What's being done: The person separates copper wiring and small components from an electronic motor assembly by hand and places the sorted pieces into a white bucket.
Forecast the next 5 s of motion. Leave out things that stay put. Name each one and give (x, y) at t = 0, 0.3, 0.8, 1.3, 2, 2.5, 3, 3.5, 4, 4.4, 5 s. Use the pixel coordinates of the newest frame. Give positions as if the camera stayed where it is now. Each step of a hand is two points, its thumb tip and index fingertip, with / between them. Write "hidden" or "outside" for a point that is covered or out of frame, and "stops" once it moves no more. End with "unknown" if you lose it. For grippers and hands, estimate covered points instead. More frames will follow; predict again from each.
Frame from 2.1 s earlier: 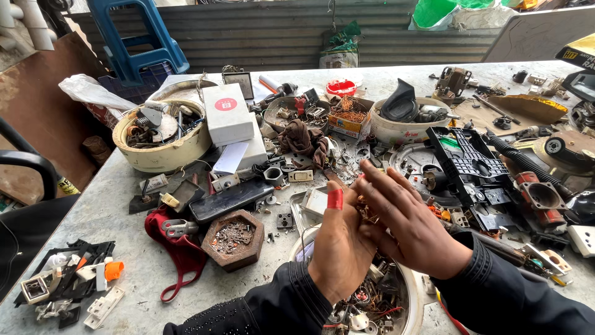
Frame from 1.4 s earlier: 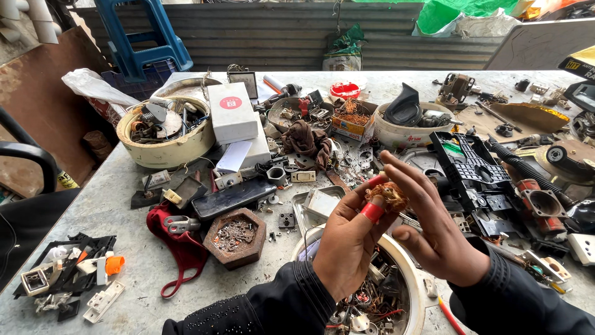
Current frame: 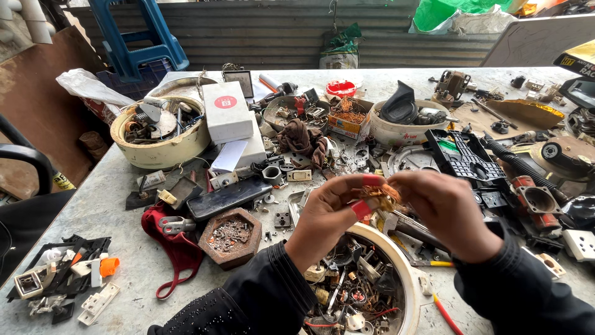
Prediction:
copper wire bundle: (383, 194) (359, 181) (368, 195) (357, 208) (339, 233) (342, 231) (344, 225) (318, 216) (313, 221) (319, 223) (324, 228)
left hand: (369, 206)/(377, 181) (351, 187)/(355, 165) (363, 206)/(362, 177) (352, 207)/(361, 191) (326, 218)/(347, 202) (338, 230)/(353, 213) (337, 227)/(344, 211) (324, 214)/(331, 201) (328, 219)/(335, 208) (338, 227)/(342, 208) (340, 232)/(347, 223)
right hand: (401, 192)/(391, 179) (381, 219)/(375, 202) (388, 203)/(392, 178) (375, 216)/(371, 203) (358, 274)/(335, 214) (387, 202)/(380, 194) (361, 226)/(352, 217) (354, 236)/(346, 206) (361, 221)/(350, 216) (368, 219)/(363, 211) (363, 225)/(361, 209)

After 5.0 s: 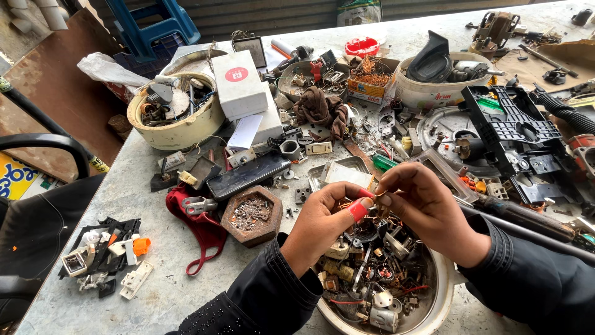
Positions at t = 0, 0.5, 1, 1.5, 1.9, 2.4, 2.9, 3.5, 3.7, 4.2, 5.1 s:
copper wire bundle: (346, 204) (341, 199) (339, 198) (337, 196) (332, 192) (333, 195) (352, 201) (366, 218) (360, 221) (372, 203) (367, 197)
left hand: (362, 207)/(370, 197) (354, 197)/(361, 190) (356, 196)/(362, 191) (349, 190)/(356, 189) (342, 187)/(349, 182) (345, 189)/(354, 181) (356, 218)/(368, 192) (363, 231)/(355, 152) (369, 233)/(372, 177) (368, 216)/(363, 186) (356, 206)/(360, 187)
right hand: (388, 199)/(385, 182) (380, 211)/(379, 186) (394, 204)/(388, 185) (393, 200)/(385, 187) (391, 198)/(384, 184) (399, 198)/(398, 171) (371, 228)/(362, 181) (371, 226)/(359, 202) (376, 232)/(365, 204) (383, 211)/(375, 186) (386, 214)/(388, 204)

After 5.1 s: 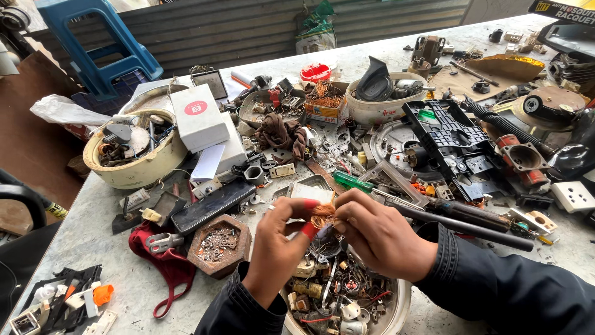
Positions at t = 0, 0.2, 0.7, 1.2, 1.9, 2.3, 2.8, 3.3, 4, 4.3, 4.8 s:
copper wire bundle: (323, 215) (333, 224) (318, 219) (321, 216) (316, 227) (309, 212) (319, 217) (317, 224) (316, 222) (311, 221) (314, 227)
left hand: (314, 224)/(315, 206) (323, 236)/(328, 217) (310, 226)/(307, 206) (315, 226)/(312, 211) (307, 230)/(309, 213) (303, 222)/(296, 204) (312, 229)/(314, 208) (324, 245)/(327, 205) (312, 223)/(314, 210) (316, 228)/(315, 212) (331, 249)/(328, 201)
right hand: (340, 229)/(341, 220) (343, 215)/(340, 209) (337, 241)/(331, 229) (337, 238)/(329, 225) (335, 230)/(331, 217) (331, 235)/(321, 216) (327, 237)/(325, 219) (333, 226)/(331, 217) (324, 246)/(312, 211) (324, 243)/(311, 222) (335, 230)/(322, 214)

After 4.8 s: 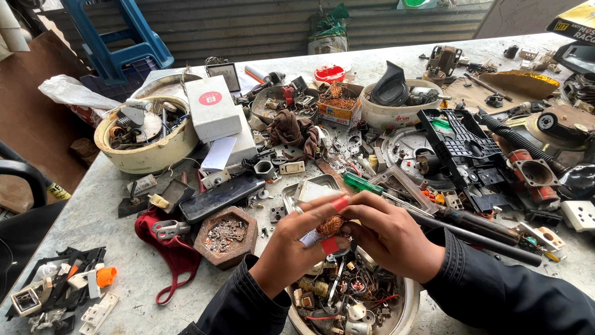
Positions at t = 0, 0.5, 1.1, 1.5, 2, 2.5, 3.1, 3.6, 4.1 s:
copper wire bundle: (330, 225) (327, 216) (325, 214) (311, 206) (317, 206) (325, 216) (329, 220) (338, 234) (335, 241)
left hand: (346, 248)/(348, 200) (334, 230)/(334, 194) (327, 224)/(331, 205) (321, 219)/(322, 196) (327, 221)/(317, 181) (329, 231)/(330, 189) (328, 242)/(324, 179) (314, 210)/(307, 176) (298, 218)/(301, 211)
right hand: (350, 230)/(338, 213) (346, 227)/(333, 209) (346, 231)/(335, 213) (345, 235)/(334, 203) (345, 236)/(334, 203) (347, 233)/(336, 199) (347, 233)/(342, 213) (344, 240)/(334, 221) (346, 255)/(332, 234)

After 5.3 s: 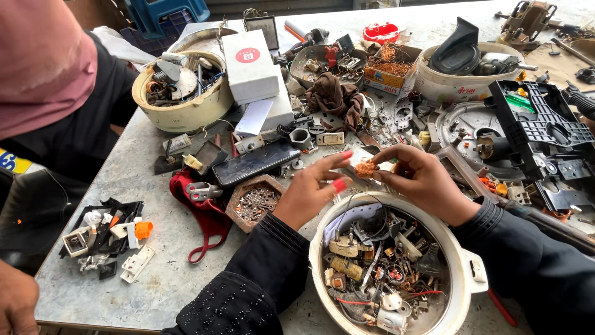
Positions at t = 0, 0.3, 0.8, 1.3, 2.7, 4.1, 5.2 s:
copper wire bundle: (366, 169) (359, 175) (361, 181) (363, 181) (362, 184) (358, 182) (353, 175)
white bucket of scrap parts: (391, 266) (391, 266) (391, 266) (409, 312) (396, 307) stops
left hand: (346, 185)/(349, 155) (344, 178)/(348, 162) (336, 182)/(343, 174) (345, 246)/(362, 235) (352, 196)/(358, 165) (360, 195)/(357, 175) (351, 186)/(350, 166)
right hand: (381, 178)/(376, 163) (377, 180)/(368, 166) (383, 196)/(371, 179) (397, 270)/(379, 244) (374, 198)/(366, 183) (408, 178)/(392, 176) (385, 185)/(363, 186)

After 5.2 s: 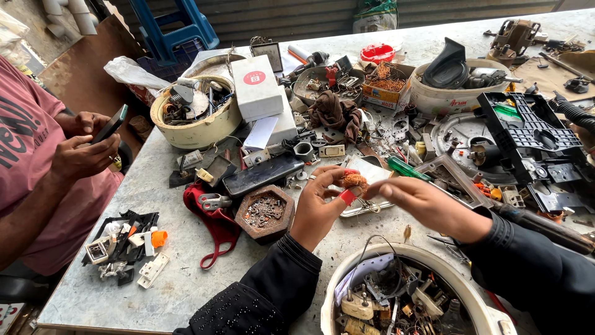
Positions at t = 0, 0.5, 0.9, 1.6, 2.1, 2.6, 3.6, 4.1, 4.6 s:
copper wire bundle: (354, 182) (358, 187) (362, 187) (380, 207) (355, 181) (384, 194) (369, 179) (312, 158) (346, 176)
thin black wire: (377, 239) (420, 231) hidden hidden hidden hidden hidden (369, 179) hidden
left hand: (353, 194)/(352, 174) (357, 198)/(355, 179) (365, 199)/(366, 180) (378, 221)/(384, 195) (359, 192)/(360, 173) (374, 212)/(377, 188) (361, 191)/(359, 180) (313, 164)/(308, 153) (352, 188)/(345, 172)
right hand: (384, 191)/(365, 194) (405, 194)/(387, 194) (390, 194)/(381, 188) (406, 196)/(387, 169) (391, 229)/(366, 211) (400, 196)/(390, 180) (393, 199)/(386, 178) (394, 189)/(380, 181) (380, 212)/(370, 171)

